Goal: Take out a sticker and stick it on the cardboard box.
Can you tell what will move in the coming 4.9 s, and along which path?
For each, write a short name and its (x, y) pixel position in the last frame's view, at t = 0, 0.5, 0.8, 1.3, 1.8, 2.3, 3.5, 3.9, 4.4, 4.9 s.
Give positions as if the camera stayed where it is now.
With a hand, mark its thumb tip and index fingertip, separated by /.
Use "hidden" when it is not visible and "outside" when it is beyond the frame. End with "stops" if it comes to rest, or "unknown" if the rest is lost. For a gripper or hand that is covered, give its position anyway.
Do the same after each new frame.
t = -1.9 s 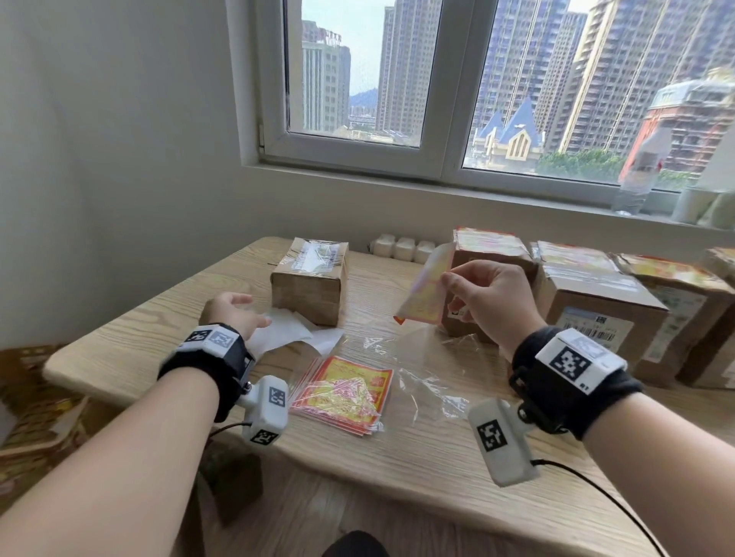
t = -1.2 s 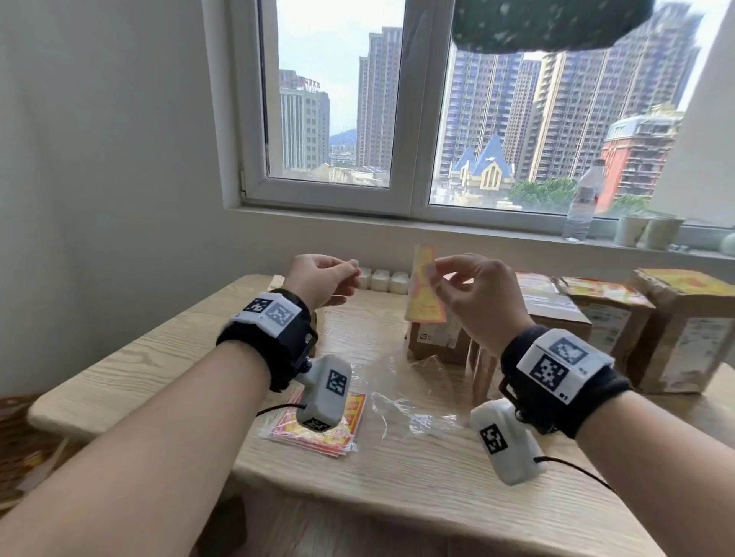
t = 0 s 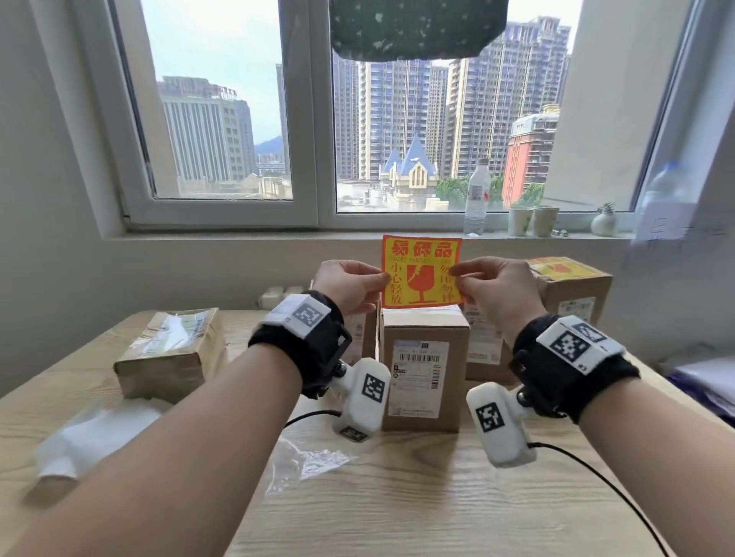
yellow and red fragile sticker: (421, 272) (419, 292) (418, 300) (420, 303) (420, 307) (420, 313) (432, 322) (418, 256) (265, 213) (224, 241)
cardboard box with barcode label: (423, 368) (423, 368) (423, 368) (423, 368) (423, 368) (423, 368) (435, 372) (423, 326) (256, 282) (226, 285)
left hand: (390, 274)/(385, 276) (398, 292)/(398, 288) (402, 302)/(399, 296) (403, 302)/(399, 298) (405, 306)/(399, 301) (404, 306)/(398, 301) (421, 369)/(396, 300) (409, 305)/(388, 254) (251, 268)/(237, 184) (207, 290)/(211, 234)
right hand: (457, 278)/(448, 271) (453, 292)/(440, 293) (449, 296)/(442, 297) (450, 297)/(440, 298) (448, 301)/(443, 297) (450, 302)/(444, 298) (453, 315)/(468, 296) (463, 243)/(451, 253) (325, 211)/(320, 218) (316, 276)/(315, 261)

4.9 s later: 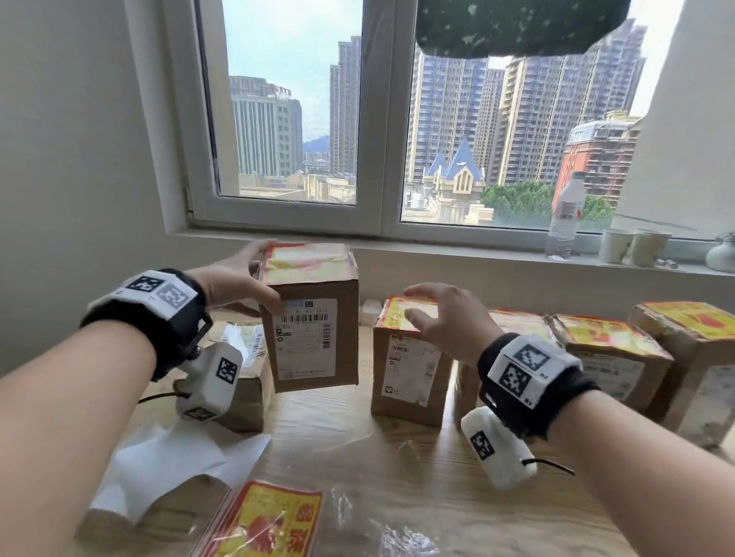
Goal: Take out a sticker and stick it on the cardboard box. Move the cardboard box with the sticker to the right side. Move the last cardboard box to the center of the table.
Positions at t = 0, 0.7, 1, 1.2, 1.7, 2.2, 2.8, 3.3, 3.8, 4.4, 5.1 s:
yellow and red fragile sticker: (308, 262) (343, 308) stops
cardboard box with barcode label: (312, 320) (343, 353) stops
taped cardboard box with faded label: (247, 379) (247, 379) (247, 379) (247, 379) (247, 379) (207, 372) (201, 302) (349, 319) (550, 392) (528, 444) (539, 419)
left hand: (283, 318)/(286, 247) (313, 344)/(322, 282) (309, 354)/(306, 288) (285, 344)/(291, 290) (191, 355)/(197, 348) (198, 374)/(194, 380) (202, 303)/(194, 314) (317, 324)/(296, 292) (504, 404)/(498, 356) (484, 447)/(475, 375) (251, 437)/(270, 414)
right hand: (405, 308)/(401, 288) (438, 339)/(410, 322) (429, 335)/(408, 316) (409, 318)/(389, 304) (279, 354)/(284, 360) (242, 372)/(254, 382) (271, 313)/(276, 309) (370, 320)/(402, 293) (580, 420)/(578, 356) (560, 436)/(569, 382) (410, 481)/(380, 504)

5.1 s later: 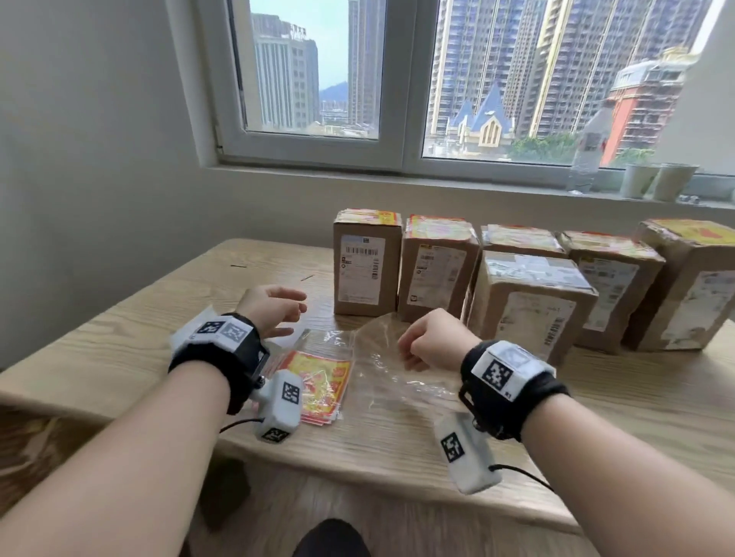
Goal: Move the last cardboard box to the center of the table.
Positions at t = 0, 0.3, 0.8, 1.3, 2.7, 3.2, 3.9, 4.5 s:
yellow and red fragile sticker: hidden hidden (321, 382) (384, 357) (432, 329) (428, 340) (431, 298) (441, 299)
clear plastic bag of stickers: (315, 384) (311, 388) (313, 389) (319, 389) (307, 403) stops
left hand: (293, 314)/(307, 299) (287, 351)/(300, 339) (286, 368)/(296, 343) (304, 355)/(313, 341) (414, 290)/(417, 288) (421, 292)/(428, 294) (416, 292)/(420, 293) (403, 285)/(404, 285)
right hand: (421, 346)/(397, 359) (363, 376)/(356, 363) (364, 366)/(351, 360) (406, 309)/(398, 316) (415, 294)/(416, 284) (425, 292)/(423, 288) (429, 293)/(430, 297) (452, 276)/(443, 288)

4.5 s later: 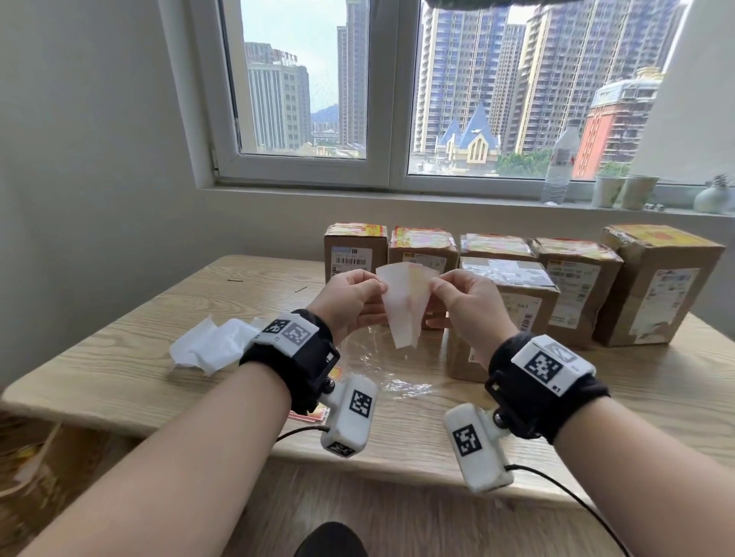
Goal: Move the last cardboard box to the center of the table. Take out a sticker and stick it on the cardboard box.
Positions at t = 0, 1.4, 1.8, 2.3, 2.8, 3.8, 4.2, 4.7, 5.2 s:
yellow and red fragile sticker: (421, 299) (384, 280) (386, 280) (398, 259) (399, 244) (516, 233) (511, 248) (504, 264) (503, 267)
white sticker backing paper: (396, 302) (252, 324) (256, 328) hidden hidden hidden hidden hidden hidden
left hand: (387, 287)/(388, 287) (253, 297)/(254, 296) (256, 297)/(259, 295) (331, 242)/(336, 261) (375, 246)/(380, 255) (482, 229)/(461, 215) (485, 244)/(487, 237) (486, 265)/(482, 258) (485, 266)/(480, 260)
right hand: (431, 277)/(423, 288) (386, 272)/(387, 274) (387, 272)/(389, 273) (398, 247)/(396, 244) (404, 260)/(403, 258) (557, 228)/(550, 219) (536, 246)/(532, 244) (535, 262)/(530, 257) (536, 262)/(530, 259)

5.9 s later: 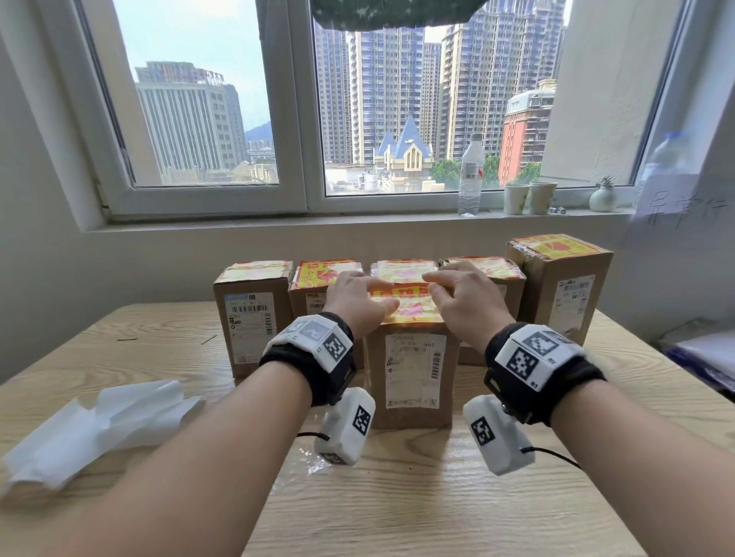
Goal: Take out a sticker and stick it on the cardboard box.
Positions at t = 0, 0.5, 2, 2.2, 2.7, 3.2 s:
taped cardboard box with faded label: (410, 363) (410, 363) (149, 312) (52, 289) (150, 314) (165, 325)
yellow and red fragile sticker: (410, 307) (404, 310) (180, 208) (103, 197) (162, 272) (177, 286)
left hand: (400, 298)/(395, 286) (398, 305)/(381, 286) (130, 284)/(179, 249) (41, 259)/(91, 228) (134, 318)/(129, 273) (144, 333)/(156, 286)
right hand: (429, 281)/(423, 270) (407, 303)/(422, 287) (303, 244)/(292, 275) (270, 274)/(267, 301) (279, 320)/(275, 337) (285, 328)/(283, 345)

